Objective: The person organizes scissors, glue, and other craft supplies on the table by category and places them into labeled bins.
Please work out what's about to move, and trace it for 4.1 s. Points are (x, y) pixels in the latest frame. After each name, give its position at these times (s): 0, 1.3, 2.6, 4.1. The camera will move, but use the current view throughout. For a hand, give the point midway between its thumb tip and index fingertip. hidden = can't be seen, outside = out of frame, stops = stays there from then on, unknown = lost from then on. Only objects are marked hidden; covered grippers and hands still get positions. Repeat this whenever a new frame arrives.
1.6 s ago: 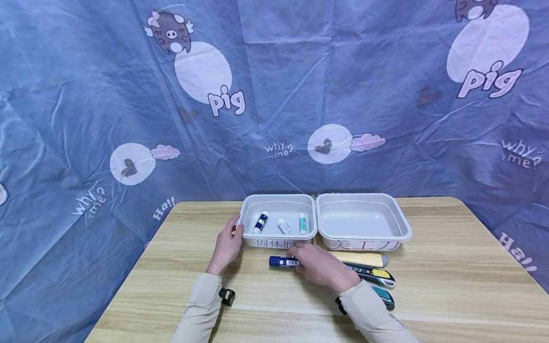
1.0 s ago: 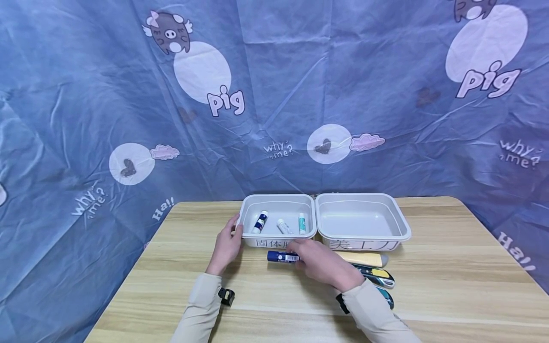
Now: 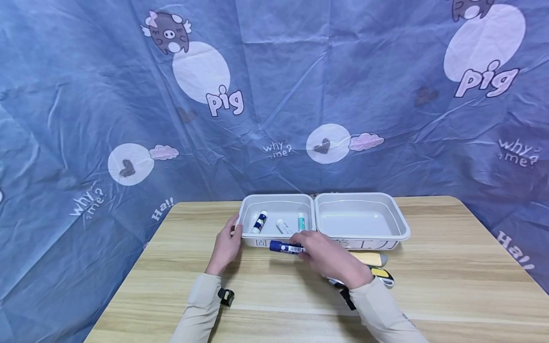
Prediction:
large dark blue glue stick: (287, 248) (300, 234) (304, 229) (291, 224)
right hand: (300, 252) (314, 242) (315, 232) (355, 270)

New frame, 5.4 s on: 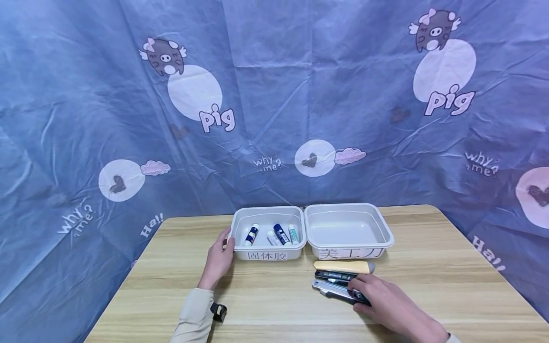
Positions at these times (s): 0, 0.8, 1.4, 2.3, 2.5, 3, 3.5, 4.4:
teal and silver utility knife: (348, 294) (348, 296) (347, 281) (347, 243) (345, 237) (343, 234) (343, 234) (352, 240)
right hand: (359, 306) (358, 306) (358, 287) (360, 246) (358, 242) stops

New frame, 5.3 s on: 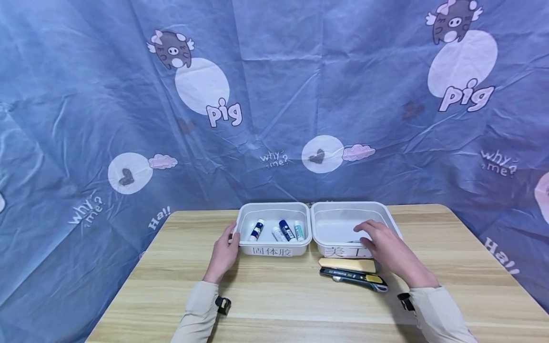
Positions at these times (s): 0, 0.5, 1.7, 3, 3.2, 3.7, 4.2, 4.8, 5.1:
black and yellow utility knife: (353, 277) (353, 277) (352, 277) (352, 279) (351, 278) (353, 269) (355, 261) (358, 253) (360, 249)
right hand: (365, 238) (366, 241) (365, 290) (367, 288) (366, 286) (366, 275) (368, 268) (371, 257) (375, 255)

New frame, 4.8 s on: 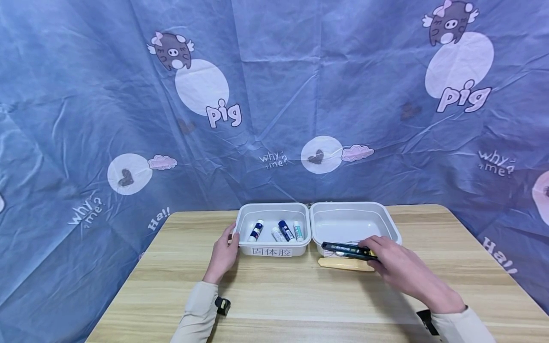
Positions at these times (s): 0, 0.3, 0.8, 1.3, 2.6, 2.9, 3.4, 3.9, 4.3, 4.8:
black and yellow utility knife: (357, 252) (359, 249) (361, 244) (363, 239) (364, 238) (362, 241) (353, 241) stops
right hand: (370, 257) (374, 255) (381, 250) (384, 246) (384, 246) (385, 243) (388, 242) (376, 252) (367, 268) (364, 276)

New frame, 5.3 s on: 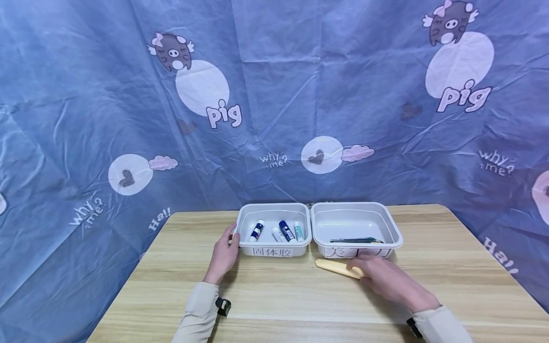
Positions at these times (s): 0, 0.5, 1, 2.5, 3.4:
pale yellow utility knife: (346, 270) (342, 259) (349, 245) (359, 237) (359, 238)
right hand: (361, 278) (359, 267) (367, 254) (379, 248) (380, 249)

